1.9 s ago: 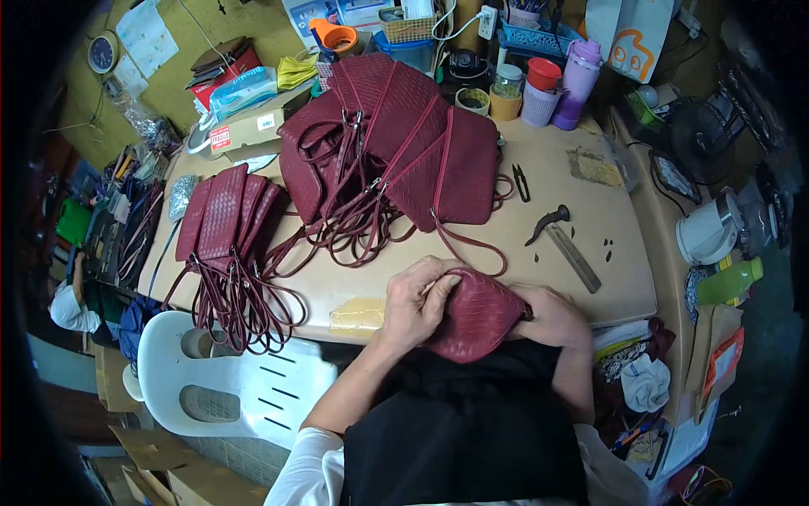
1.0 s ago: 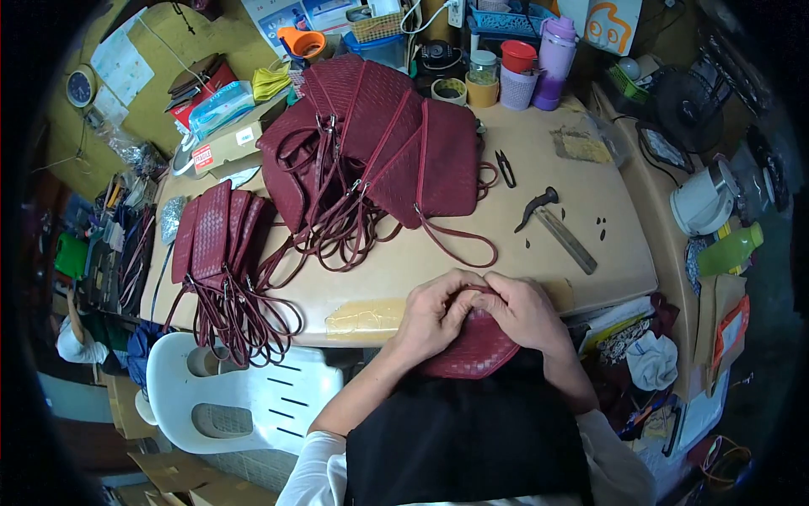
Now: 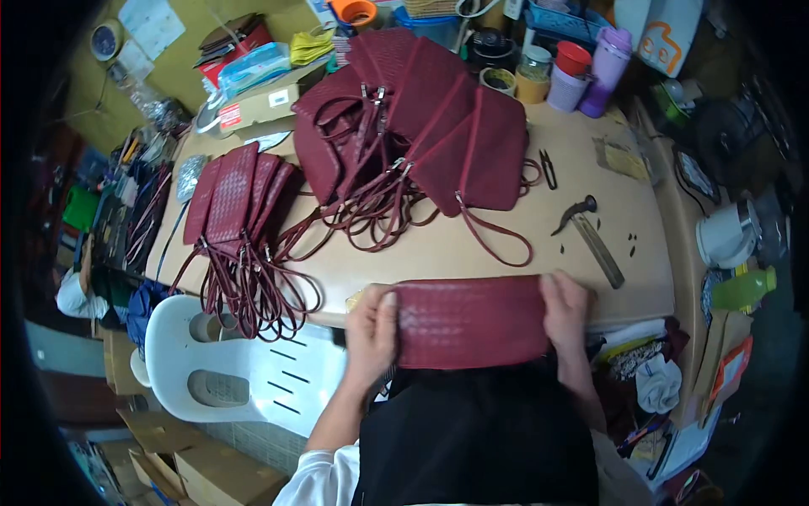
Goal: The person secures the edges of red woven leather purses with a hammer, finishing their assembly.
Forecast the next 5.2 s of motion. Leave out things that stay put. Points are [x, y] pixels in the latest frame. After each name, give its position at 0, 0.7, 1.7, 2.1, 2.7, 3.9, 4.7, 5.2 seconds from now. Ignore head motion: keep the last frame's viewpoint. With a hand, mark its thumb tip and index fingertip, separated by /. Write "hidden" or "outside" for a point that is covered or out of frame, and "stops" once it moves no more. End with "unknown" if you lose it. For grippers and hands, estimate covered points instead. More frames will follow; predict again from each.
red woven leather purse: [470, 323] [458, 319] [398, 293] [447, 317] [444, 280] [417, 288] [454, 314] [454, 314]
hammer with wooden handle: [590, 237] [590, 237] [590, 237] [590, 237] [590, 237] [597, 245] [545, 272] [546, 263]
left hand: [391, 293]/[399, 295] [467, 273]/[470, 241] [391, 219]/[396, 215] [474, 298]/[478, 259] [472, 277]/[463, 230] [456, 311]/[456, 252] [499, 345]/[495, 291] [500, 342]/[495, 291]
right hand: [542, 277]/[538, 290] [470, 289]/[480, 280] [458, 337]/[456, 323] [486, 345]/[487, 332] [480, 267]/[484, 265] [583, 238]/[594, 215] [523, 270]/[537, 267] [518, 270]/[529, 270]

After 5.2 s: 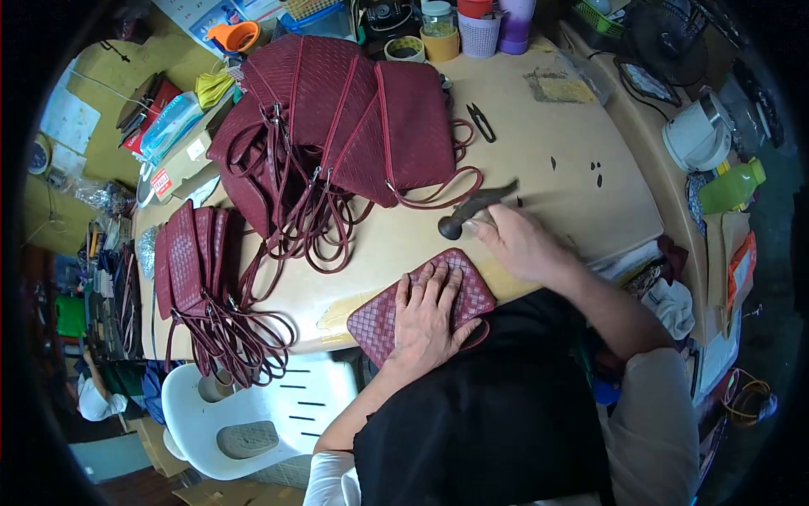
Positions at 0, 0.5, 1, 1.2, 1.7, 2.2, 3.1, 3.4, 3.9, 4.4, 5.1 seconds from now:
red woven leather purse: [421, 307] [421, 308] [420, 307] [415, 309] [450, 304] [452, 302] [451, 303] [422, 276] [418, 277] [372, 265] [243, 295]
hammer with wooden handle: [498, 228] [499, 229] [492, 236] [501, 241] [516, 235] [485, 201] [537, 205] [545, 239] [544, 255] [547, 193] [547, 193]
left hand: [479, 321]/[456, 271] [476, 322]/[450, 277] [468, 323]/[449, 278] [434, 326]/[438, 284] [421, 306]/[415, 261] [428, 307]/[427, 266] [409, 262]/[391, 227] [395, 265]/[371, 227] [444, 309]/[426, 256] [336, 311]/[322, 284] [221, 341]/[230, 329]
right hand: [471, 244]/[486, 237] [472, 234]/[483, 231] [467, 239]/[482, 224] [477, 241]/[491, 234] [491, 234]/[505, 230] [459, 206]/[478, 204] [525, 201]/[535, 191] [527, 240]/[533, 230] [532, 260]/[540, 248] [497, 298]/[485, 209] [479, 236]/[475, 232]

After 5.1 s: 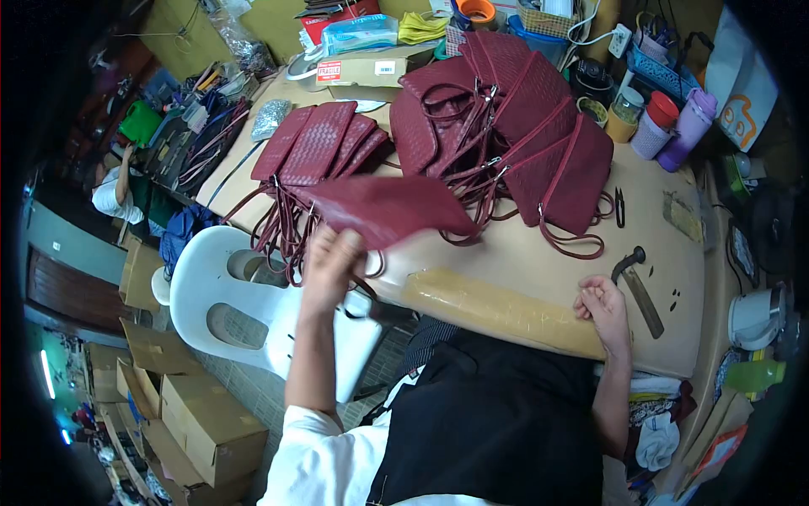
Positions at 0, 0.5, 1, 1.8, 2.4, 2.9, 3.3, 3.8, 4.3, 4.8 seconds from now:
red woven leather purse: [386, 209] [302, 140] [318, 133] stops
red woven leather purse: [579, 175] [579, 175] [586, 180] [544, 338] [543, 327] [549, 303] [543, 305] [542, 304] [541, 304] [568, 338]
hammer with wooden handle: [636, 288] [638, 290] [645, 275] [653, 280] [653, 280] [649, 277] [628, 307] [638, 295] [634, 320] [596, 272]
left hand: [353, 230]/[363, 227] [296, 171]/[279, 170] [563, 207]/[552, 190] [531, 294]/[524, 278] [494, 271]/[486, 287] [562, 354]/[588, 314] [565, 352]/[584, 317] unknown
right hand: [583, 290]/[581, 285] [638, 301]/[643, 279] [645, 286]/[651, 268] [567, 361]/[583, 331] [606, 312]/[598, 329] [641, 278]/[659, 270] [625, 305]/[628, 298] [623, 306]/[631, 294] [625, 314]/[631, 307] [581, 268]/[588, 262]

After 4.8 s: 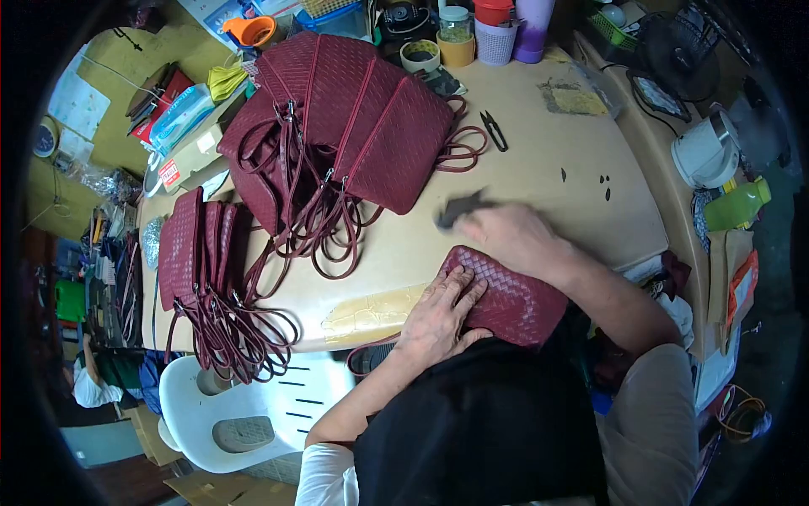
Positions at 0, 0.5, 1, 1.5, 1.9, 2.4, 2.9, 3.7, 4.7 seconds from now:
red woven leather purse: [502, 297] [504, 298] [488, 313] [481, 324] [485, 326] [474, 311] [455, 312] [451, 306] [452, 333]
hammer with wooden handle: [487, 224] [522, 201] [549, 196] stops
left hand: [489, 333]/[482, 281] [477, 305]/[465, 264] [451, 282]/[447, 280] [445, 295]/[440, 296] [453, 303]/[443, 305] [432, 295]/[414, 281] [434, 288]/[434, 265] [417, 313]/[417, 288] [418, 364]/[462, 300]
right hand: [467, 230]/[475, 216] [503, 220]/[509, 204] [465, 284]/[470, 271] [458, 290]/[465, 285] [459, 290]/[462, 285] [478, 265]/[480, 267] [470, 250]/[477, 231] [456, 299]/[450, 236] [470, 306]/[433, 277]

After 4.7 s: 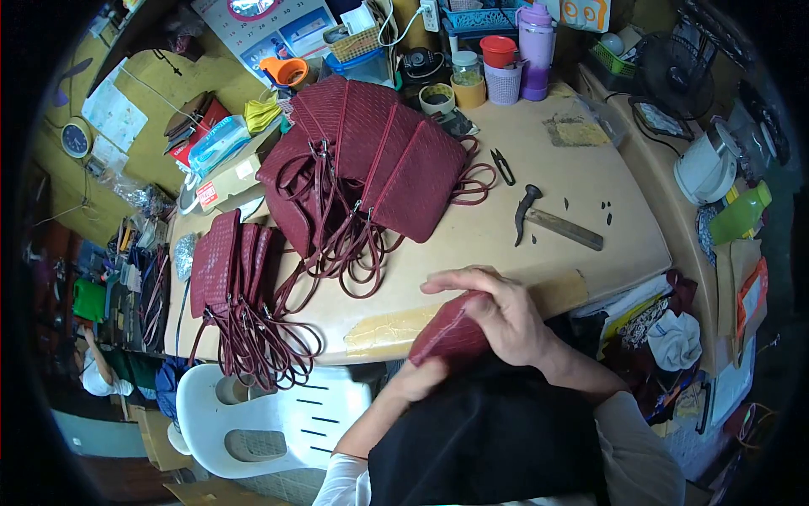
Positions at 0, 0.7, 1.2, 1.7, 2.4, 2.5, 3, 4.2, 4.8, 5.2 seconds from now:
red woven leather purse: [455, 331] [454, 330] [450, 331] [455, 329] [458, 326] [463, 319] [462, 296] [495, 306] stops
hammer with wooden handle: [552, 223] [552, 223] [552, 223] [552, 223] [552, 223] [552, 223] [552, 223] [548, 224] [512, 234] [501, 221]
left hand: [426, 357]/[468, 309] [395, 312]/[447, 296] [380, 323]/[447, 300] [402, 333]/[441, 302] [395, 319]/[451, 296] [420, 328]/[457, 301] [453, 334]/[448, 316] [483, 315]/[464, 265] [484, 320]/[449, 265] [485, 319]/[450, 265]
right hand: [466, 302]/[440, 284] [459, 301]/[463, 290] [457, 305]/[466, 306] [458, 302]/[461, 284] [472, 300]/[478, 302] [484, 284]/[489, 294] [468, 276]/[482, 241] [548, 232]/[556, 223] [507, 239]/[518, 230] [503, 247]/[517, 237]

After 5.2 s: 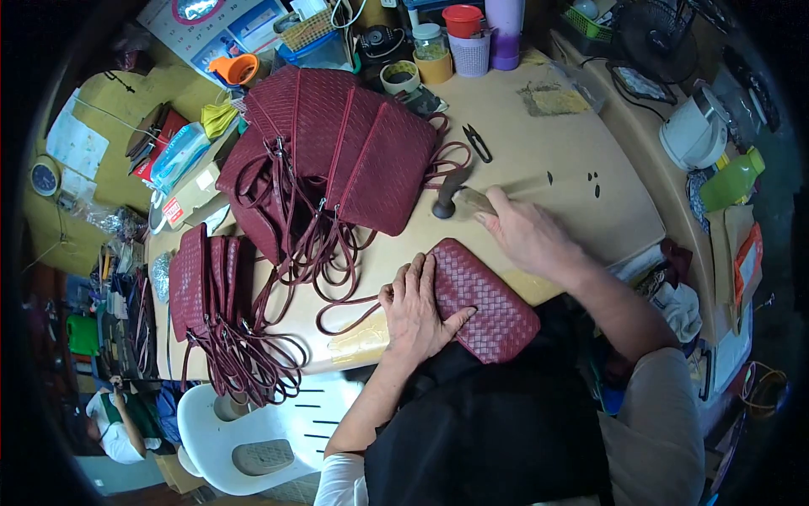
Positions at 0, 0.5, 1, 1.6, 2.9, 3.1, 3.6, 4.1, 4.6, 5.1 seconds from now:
red woven leather purse: [483, 300] [448, 294] [428, 296] [398, 364] [173, 298] stops
red woven leather purse: [354, 138] [354, 138] [354, 138] [354, 138] [354, 138] [355, 138] [468, 279] [466, 293] stops
hammer with wooden handle: [480, 205] [518, 230] [532, 279] [532, 199] [536, 181] [533, 181] [539, 185] [539, 185] [539, 185] [513, 189]
left hand: [473, 312]/[429, 257] [390, 272]/[367, 252] [420, 315]/[390, 275] [378, 388]/[326, 327] [245, 267]/[237, 259] [354, 212]/[331, 192] [439, 332]/[437, 315] [398, 307]/[396, 300] [383, 310]/[370, 298] [436, 346]/[428, 315]
right hand: [485, 235]/[500, 221] [522, 237]/[529, 236] [535, 281]/[541, 265] [540, 212]/[539, 187] [539, 191]/[540, 169] [543, 192]/[544, 175] [512, 250]/[505, 221] [525, 246]/[518, 239] [525, 242]/[533, 241] [505, 192]/[506, 188]

